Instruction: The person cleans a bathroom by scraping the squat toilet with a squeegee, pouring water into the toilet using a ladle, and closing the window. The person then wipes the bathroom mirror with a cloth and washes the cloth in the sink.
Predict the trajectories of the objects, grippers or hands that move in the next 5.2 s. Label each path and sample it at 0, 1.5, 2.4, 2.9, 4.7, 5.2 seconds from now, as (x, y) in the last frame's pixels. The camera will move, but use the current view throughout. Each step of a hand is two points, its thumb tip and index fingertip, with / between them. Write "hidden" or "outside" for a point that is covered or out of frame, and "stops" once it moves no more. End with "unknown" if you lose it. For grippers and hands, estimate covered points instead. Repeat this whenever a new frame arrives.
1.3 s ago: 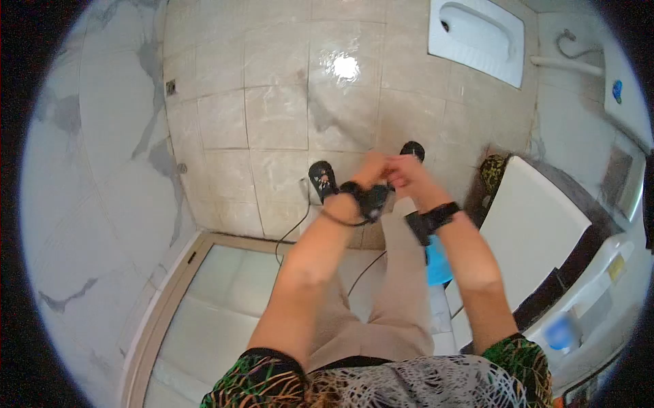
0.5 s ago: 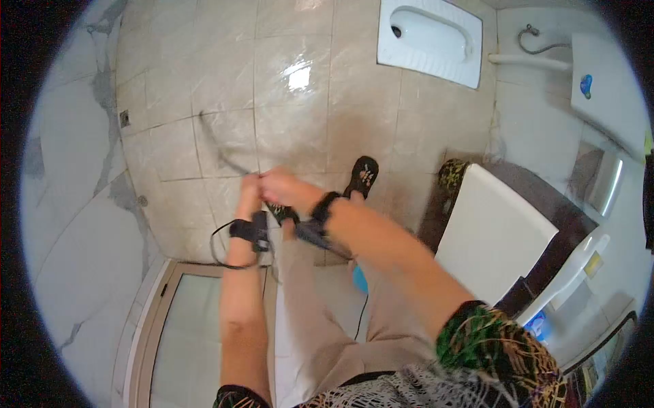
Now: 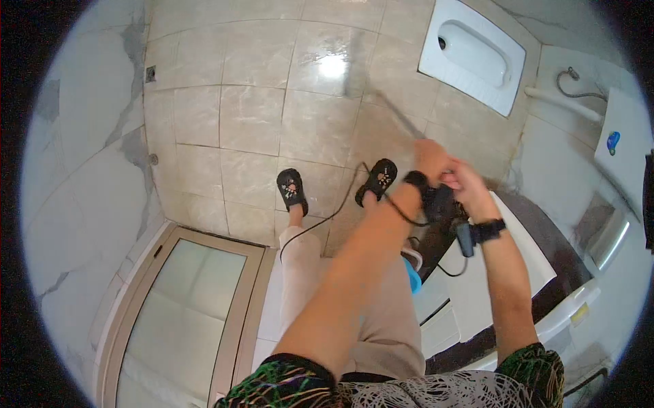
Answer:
long-handled gray floor squeegee: (390, 108) (400, 84) (475, 83) (500, 89) (476, 148) (435, 184)
left hand: (446, 161)/(435, 158) (439, 128)/(440, 133) (507, 128)/(509, 138) (529, 123)/(529, 129) (484, 119)/(483, 132) (440, 187)/(433, 193)
right hand: (445, 161)/(440, 156) (445, 136)/(436, 140) (504, 131)/(496, 136) (523, 126)/(525, 137) (458, 105)/(457, 103) (408, 162)/(405, 166)

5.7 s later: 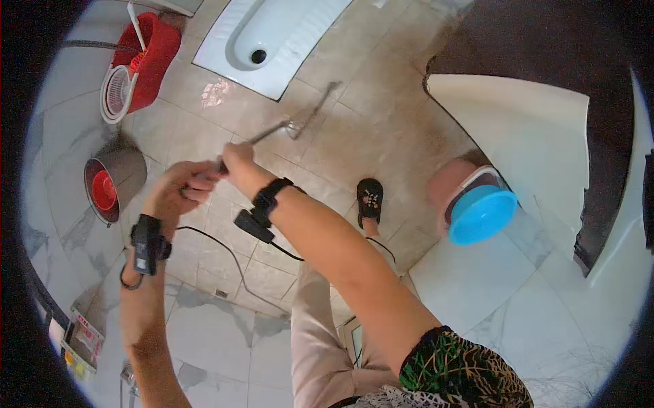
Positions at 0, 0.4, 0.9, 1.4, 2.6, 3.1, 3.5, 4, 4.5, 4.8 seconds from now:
long-handled gray floor squeegee: (274, 130) (302, 113) (296, 81) (258, 15) outside (276, 11) outside outside outside outside
left hand: (209, 162)/(218, 172) (268, 152)/(271, 168) (233, 109)/(244, 111) (215, 46)/(229, 55) outside (269, 58)/(284, 56) (328, 0)/outside (327, 4)/(341, 6) (321, 12)/(335, 22) (341, 22)/(351, 31)
right hand: (226, 146)/(223, 153) (274, 133)/(274, 141) (253, 102)/(252, 108) (230, 61)/(235, 67) (357, 8)/(360, 15) (276, 61)/(288, 62) (330, 17)/(335, 21) (326, 19)/(338, 21) (320, 24)/(330, 28) (326, 22)/(331, 30)

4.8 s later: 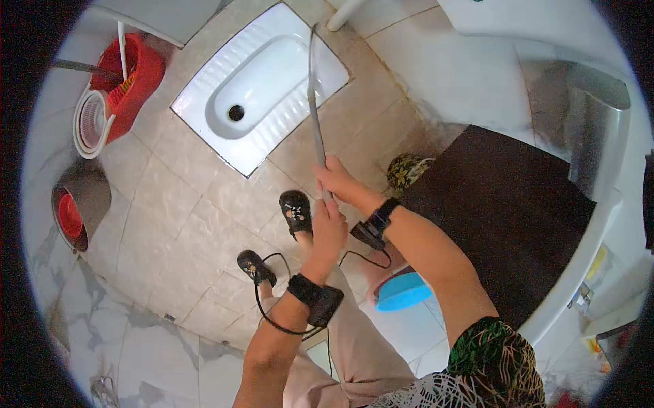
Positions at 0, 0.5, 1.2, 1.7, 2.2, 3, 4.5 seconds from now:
long-handled gray floor squeegee: (315, 122) (284, 124) (277, 119) (289, 53) (206, 157) (140, 227) (218, 188)
left hand: (330, 196)/(336, 204) (315, 197)/(327, 205) (294, 185)/(308, 195) (267, 138)/(284, 134) (237, 204)/(257, 197) (160, 221)/(169, 223) (282, 194)/(283, 184)
right hand: (315, 169)/(317, 173) (293, 173)/(303, 170) (286, 164)/(297, 164) (294, 101)/(298, 92) (256, 192)/(258, 189) (168, 248)/(165, 248) (264, 227)/(269, 228)

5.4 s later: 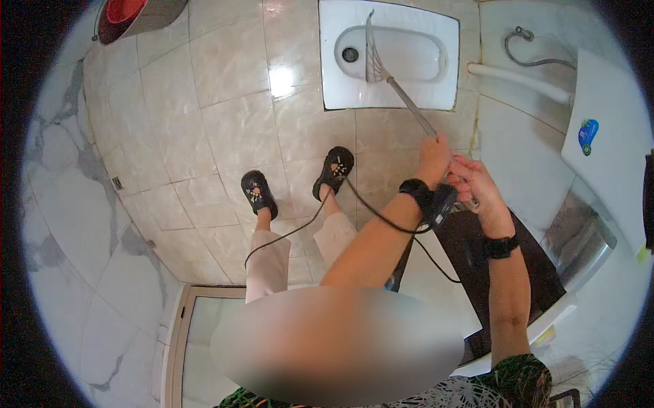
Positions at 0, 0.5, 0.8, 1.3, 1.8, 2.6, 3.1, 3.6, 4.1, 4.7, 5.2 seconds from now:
long-handled gray floor squeegee: (405, 98) (339, 75) (397, 86) (393, 82) (382, 76) (387, 27) (408, 48) (397, 74) (388, 82) (345, 83) (402, 99)
left hand: (442, 137)/(444, 144) (368, 100)/(366, 115) (418, 130)/(409, 134) (399, 124)/(393, 132) (390, 120)/(385, 130) (393, 76)/(385, 85) (404, 95)/(393, 95) (395, 132)/(386, 130) (391, 134)/(384, 138) (361, 128)/(355, 138) (416, 144)/(410, 154)
right hand: (452, 165)/(448, 161) (381, 151)/(380, 131) (424, 159)/(416, 155) (402, 145)/(397, 145) (388, 145)/(384, 136) (394, 102)/(386, 103) (403, 120)/(395, 114) (390, 157)/(388, 145) (390, 160)/(385, 153) (366, 164)/(358, 156) (421, 175)/(417, 180)

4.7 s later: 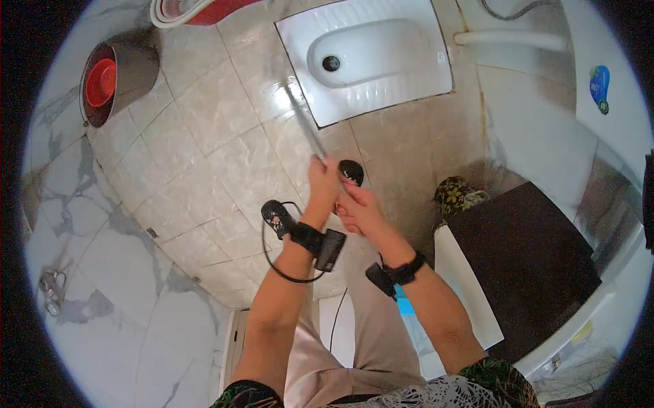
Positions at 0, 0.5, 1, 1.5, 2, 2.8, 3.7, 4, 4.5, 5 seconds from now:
long-handled gray floor squeegee: (300, 114) (366, 110) (330, 151) (379, 100) (396, 82) (439, 139) (372, 127) (390, 133) (375, 71) (345, 148)
left hand: (332, 155)/(331, 164) (399, 153)/(397, 165) (388, 184)/(388, 182) (433, 136)/(431, 140) (446, 114)/(451, 119) (415, 200)/(420, 205) (295, 300)/(287, 284) (286, 297)/(278, 281) (287, 296)/(278, 280) (293, 294)/(285, 279)
right hand: (340, 195)/(334, 185) (403, 191)/(401, 197) (396, 200)/(398, 206) (444, 167)/(439, 158) (462, 148)/(457, 141) (415, 209)/(413, 218) (340, 179)/(338, 195) (354, 183)/(348, 194) (336, 135)/(332, 152) (323, 202)/(323, 216)

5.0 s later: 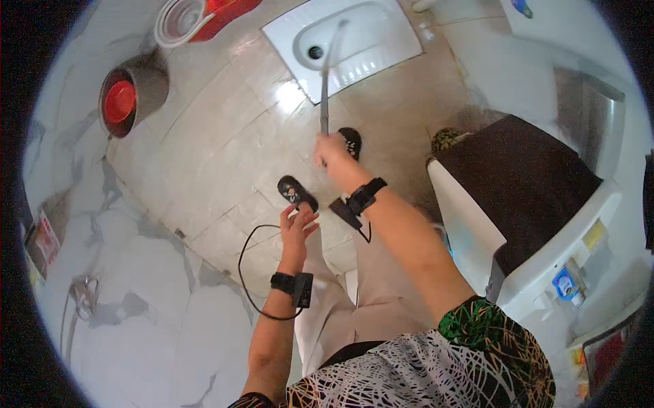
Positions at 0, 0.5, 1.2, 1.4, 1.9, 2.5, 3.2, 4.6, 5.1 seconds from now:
long-handled gray floor squeegee: (324, 94) (267, 159) (277, 139) (228, 237) (237, 233) (187, 149) (170, 78) (313, 29) (272, 33)
left hand: (302, 213)/(296, 206) (282, 234)/(277, 229) (263, 236)/(280, 229) (277, 235)/(300, 239) (209, 334)/(210, 319) (187, 215)/(204, 210) (185, 73)/(197, 76) (329, 53)/(324, 60) (291, 57)/(287, 65)
right hand: (316, 136)/(318, 146) (300, 180)/(309, 182) (348, 191)/(346, 186) (316, 288)/(301, 268) (359, 281)/(367, 280) (229, 170)/(241, 175) (189, 88)/(188, 88) (338, 67)/(332, 68) (292, 75)/(287, 72)

